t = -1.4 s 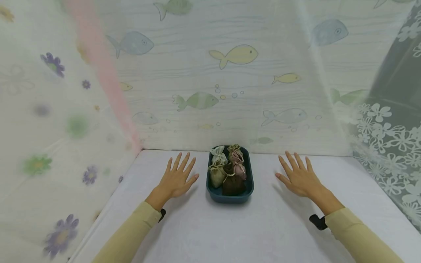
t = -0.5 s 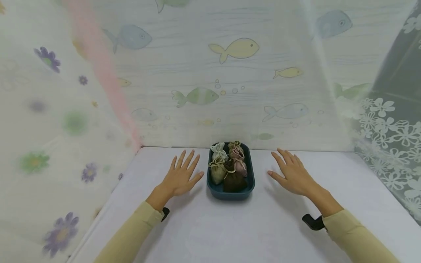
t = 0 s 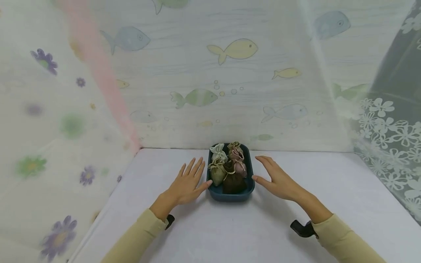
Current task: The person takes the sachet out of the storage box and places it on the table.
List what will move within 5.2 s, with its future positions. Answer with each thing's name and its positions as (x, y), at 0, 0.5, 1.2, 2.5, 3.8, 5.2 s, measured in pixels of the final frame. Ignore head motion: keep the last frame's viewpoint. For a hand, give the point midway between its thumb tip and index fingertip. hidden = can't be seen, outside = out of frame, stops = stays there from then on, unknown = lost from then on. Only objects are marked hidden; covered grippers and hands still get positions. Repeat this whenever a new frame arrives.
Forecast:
dark brown sachet: (233, 182) (233, 182) (233, 182) (231, 187) (233, 186) (249, 176)
left hand: (206, 172) (210, 176) (211, 179) stops
right hand: (252, 167) (241, 172) (232, 175) (228, 180) (229, 176) (248, 166)

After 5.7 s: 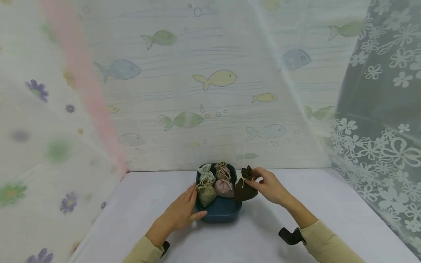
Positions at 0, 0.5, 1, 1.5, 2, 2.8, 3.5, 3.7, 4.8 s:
dark brown sachet: (245, 188) (253, 187) (259, 184) (263, 181) (270, 178) (277, 177) (276, 180) (276, 181) (277, 175)
right hand: (245, 179) (253, 178) (258, 175) (263, 172) (270, 170) (278, 169) (277, 173) stops

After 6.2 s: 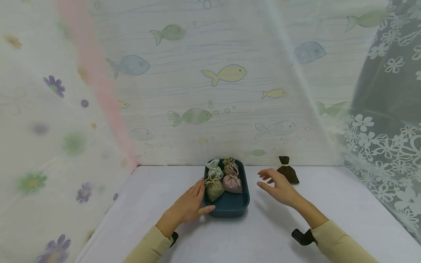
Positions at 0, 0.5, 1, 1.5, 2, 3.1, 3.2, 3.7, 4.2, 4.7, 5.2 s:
beige sachet: (214, 188) (214, 188) (214, 188) (214, 188) (214, 188) (213, 194) (214, 194) (214, 193) (216, 192) (222, 189) (233, 185)
right hand: (255, 179) (241, 182) (226, 185) (217, 184) (217, 182) (215, 187) (215, 187) (216, 187) (219, 185) (226, 183) (237, 178)

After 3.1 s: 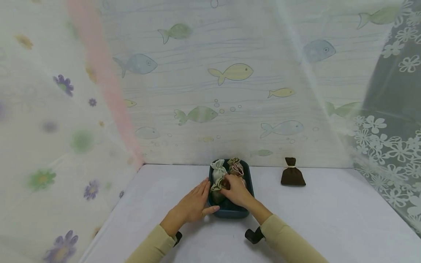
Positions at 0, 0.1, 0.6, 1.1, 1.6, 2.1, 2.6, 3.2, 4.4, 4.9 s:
beige sachet: (218, 194) (218, 194) (219, 193) (221, 192) (227, 190) (238, 186) (249, 184) (263, 179) (273, 173) (271, 176)
right hand: (219, 187) (220, 187) (220, 186) (224, 185) (230, 183) (242, 179) (253, 175) (266, 172) (276, 168) (273, 170)

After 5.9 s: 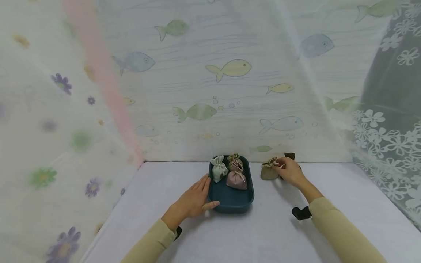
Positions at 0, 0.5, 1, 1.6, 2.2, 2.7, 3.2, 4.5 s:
right hand: (272, 165) (272, 168) (262, 169) (249, 171) (243, 171) (239, 170) (235, 173) (237, 174)

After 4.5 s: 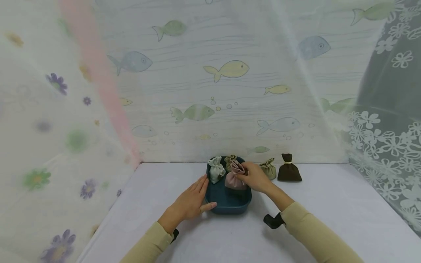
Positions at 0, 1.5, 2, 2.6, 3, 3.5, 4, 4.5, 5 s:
pink sachet: (236, 179) (250, 174) (261, 175) (268, 180) (269, 182) (270, 183) stops
right hand: (235, 175) (250, 168) (261, 170) (268, 175) (270, 176) (271, 178) (274, 177) (277, 175) (261, 171)

